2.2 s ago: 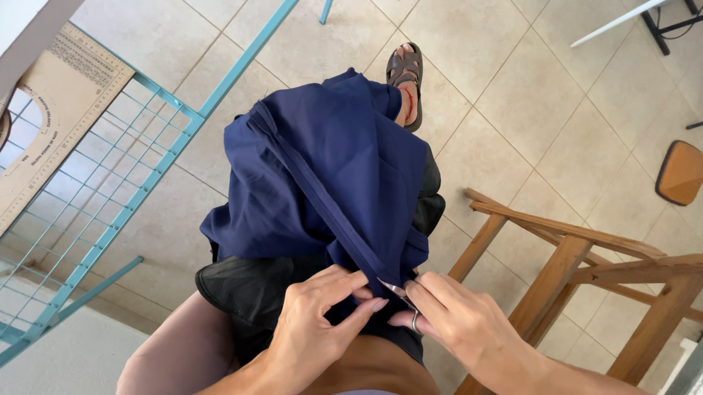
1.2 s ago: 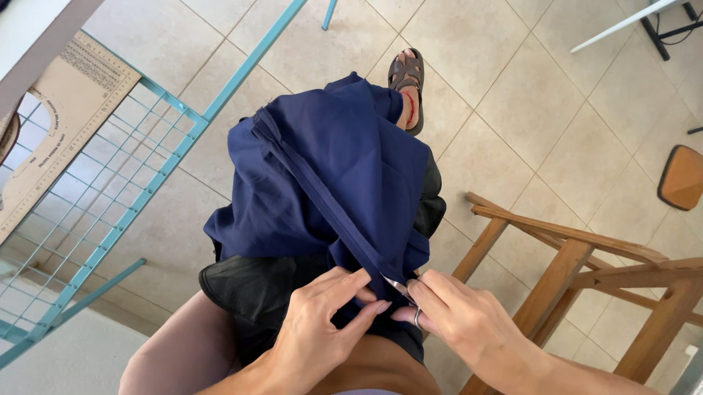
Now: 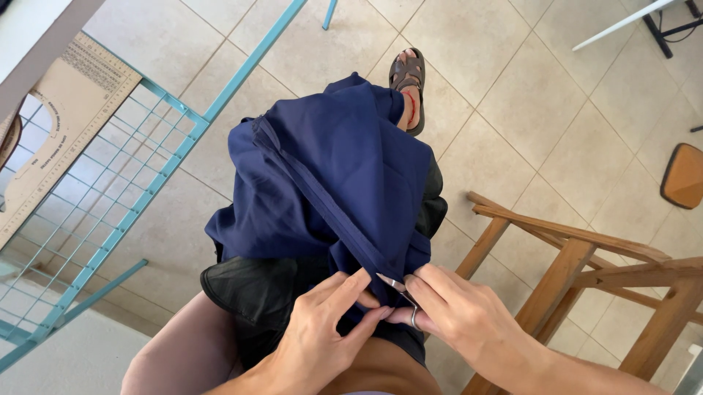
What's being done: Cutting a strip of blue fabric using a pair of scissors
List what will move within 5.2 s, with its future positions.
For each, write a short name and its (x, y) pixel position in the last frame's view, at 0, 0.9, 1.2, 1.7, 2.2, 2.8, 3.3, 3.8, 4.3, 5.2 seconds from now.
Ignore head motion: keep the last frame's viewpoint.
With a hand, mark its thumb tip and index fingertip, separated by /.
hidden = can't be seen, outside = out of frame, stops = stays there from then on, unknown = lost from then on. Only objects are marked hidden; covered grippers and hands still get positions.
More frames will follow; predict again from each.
small metal scissors: (402, 291) (405, 287) (404, 284) (408, 284) (409, 281) (415, 278) (393, 248) (399, 249) (428, 265) (402, 286)
left hand: (385, 308)/(381, 278) (385, 310)/(380, 270) (384, 308)/(379, 267) (385, 309)/(379, 262) (383, 308)/(376, 258) (374, 298)/(374, 251) (379, 305)/(366, 251) (372, 252)/(376, 244) (382, 275)/(375, 269) (387, 284)/(377, 284)
right hand: (396, 302)/(413, 291) (398, 303)/(418, 290) (396, 307)/(408, 280) (401, 305)/(415, 281) (405, 298)/(411, 275) (409, 305)/(428, 285) (370, 263)/(386, 254) (368, 268)/(393, 259) (398, 283)/(414, 270) (389, 314)/(419, 295)

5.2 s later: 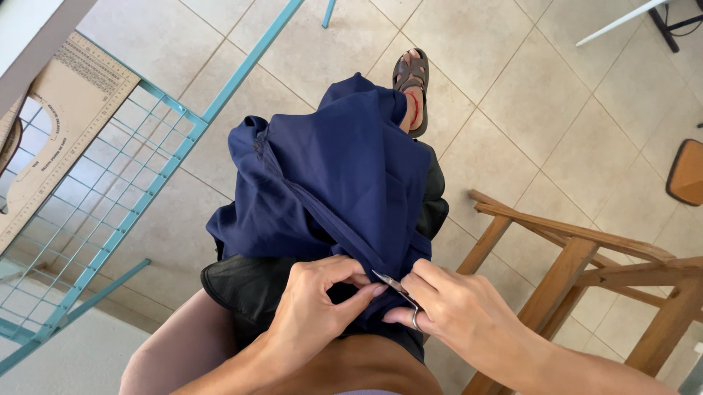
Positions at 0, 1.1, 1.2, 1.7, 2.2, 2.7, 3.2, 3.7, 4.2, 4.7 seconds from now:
small metal scissors: (399, 289) (398, 287) (397, 286) (404, 302) (402, 296) (404, 296) (402, 292) (402, 293) (405, 291) (410, 288)
left hand: (382, 287)/(372, 288) (386, 291)/(374, 292) (386, 292)/(375, 289) (381, 290)/(377, 276) (386, 293)/(381, 279) (389, 296)/(382, 285) (392, 299)/(382, 293) (393, 301)/(376, 301) (391, 301)/(381, 295) (380, 290)/(378, 288)
right hand: (386, 316)/(416, 298) (386, 306)/(418, 291) (383, 305)/(417, 292) (384, 327)/(414, 305) (379, 321)/(417, 305) (378, 317)/(416, 302) (381, 302)/(418, 298) (377, 313)/(417, 297) (382, 319)/(422, 300) (397, 311)/(423, 288)

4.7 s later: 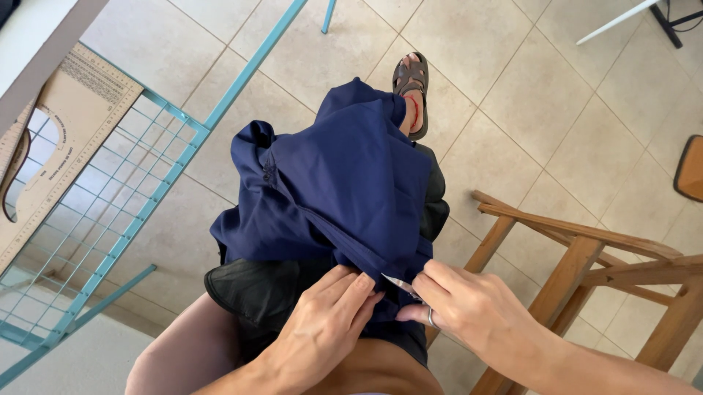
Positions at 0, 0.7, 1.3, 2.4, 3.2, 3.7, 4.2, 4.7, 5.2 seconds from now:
small metal scissors: (410, 290) (406, 289) (404, 263) (389, 235) (405, 246) (434, 279) (381, 288) (394, 286) (405, 279)
navy blue fabric: (336, 199) (337, 200) (333, 197) (339, 180) (324, 173) (318, 178) (313, 179) stops
left hand: (379, 292)/(377, 290) (384, 302)/(380, 296) (378, 303)/(363, 285) (331, 154)/(300, 181) (348, 261)/(344, 276) (361, 264)/(350, 269) (364, 278)/(367, 257) (371, 290)/(371, 268) (370, 290)/(368, 269)
right hand: (397, 313)/(422, 289) (391, 299)/(431, 297) (375, 272)/(397, 267) (363, 247)/(368, 246) (373, 265)/(378, 247) (410, 302)/(399, 241) (371, 329)/(396, 299) (382, 316)/(402, 288) (409, 314)/(410, 285)

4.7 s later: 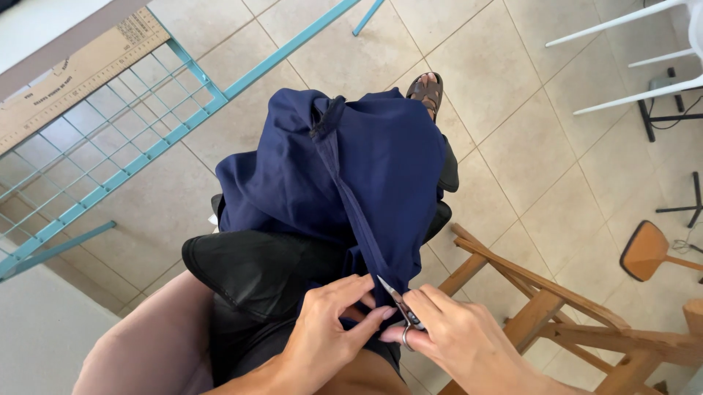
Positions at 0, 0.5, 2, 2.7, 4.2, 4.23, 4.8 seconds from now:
small metal scissors: (404, 308) (415, 304) (424, 301) (425, 300) stops
left hand: (390, 310)/(395, 288) (388, 310)/(392, 288) (376, 300)/(384, 282) (377, 300)/(384, 289) (384, 303)/(390, 291) (385, 302)/(389, 290) (376, 301)/(390, 285)
right hand: (385, 336)/(413, 313) (411, 339)/(420, 311) (418, 339)/(435, 314) (419, 339)/(446, 316) (417, 345)/(449, 314) (416, 346)/(450, 313) (414, 351)/(439, 316)

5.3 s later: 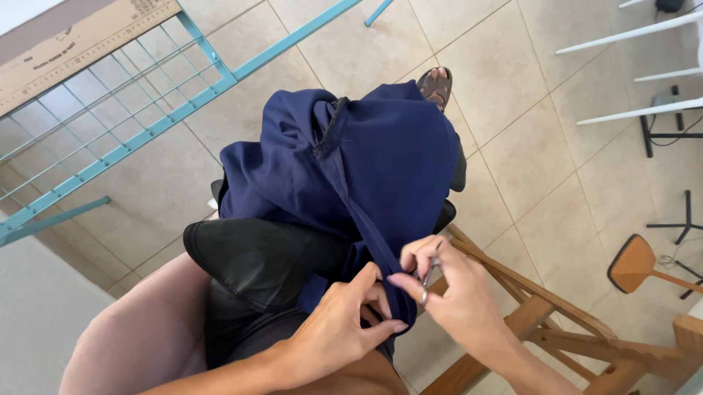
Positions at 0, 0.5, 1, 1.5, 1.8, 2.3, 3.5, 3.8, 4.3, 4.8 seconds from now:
small metal scissors: (431, 271) (457, 268) (453, 322) (426, 304) (427, 303) (426, 299) (432, 298) (428, 295) (431, 293) (433, 292)
left hand: (404, 326)/(379, 305) (406, 274)/(391, 285) (411, 280)/(394, 289) (405, 283)/(398, 295) (409, 286)/(404, 292) (412, 291)/(398, 299) (409, 291)/(397, 297) (410, 292)/(394, 297) stops
right hand: (393, 282)/(423, 276) (420, 273)/(451, 277) (454, 344)/(460, 311) (421, 339)/(440, 314) (420, 340)/(436, 317) (418, 336)/(440, 317) (425, 336)/(444, 315) (423, 329)/(443, 309) (426, 329)/(448, 312) (425, 326)/(449, 316)

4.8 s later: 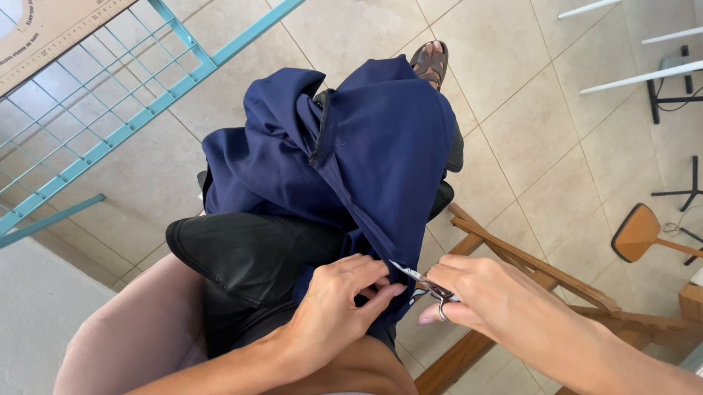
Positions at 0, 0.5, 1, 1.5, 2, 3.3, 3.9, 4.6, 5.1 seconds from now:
small metal scissors: (428, 284) (428, 284) (432, 287) (423, 280) (422, 278) (426, 275) (425, 225) (413, 244) (414, 239)
left hand: (401, 286)/(383, 294) (400, 287)/(376, 298) (401, 287)/(377, 299) (400, 286)/(377, 299) (400, 286)/(376, 300) (398, 287)/(386, 295) (394, 294)/(372, 300) (365, 237)/(357, 248) (340, 154)/(355, 161)
right hand: (420, 320)/(444, 309) (423, 314)/(462, 303) (423, 329)/(464, 306) (414, 318)/(462, 298) (411, 316)/(445, 298) (415, 311)/(447, 288) (398, 239)/(409, 232) (393, 247)/(395, 237) (383, 246)/(390, 228)

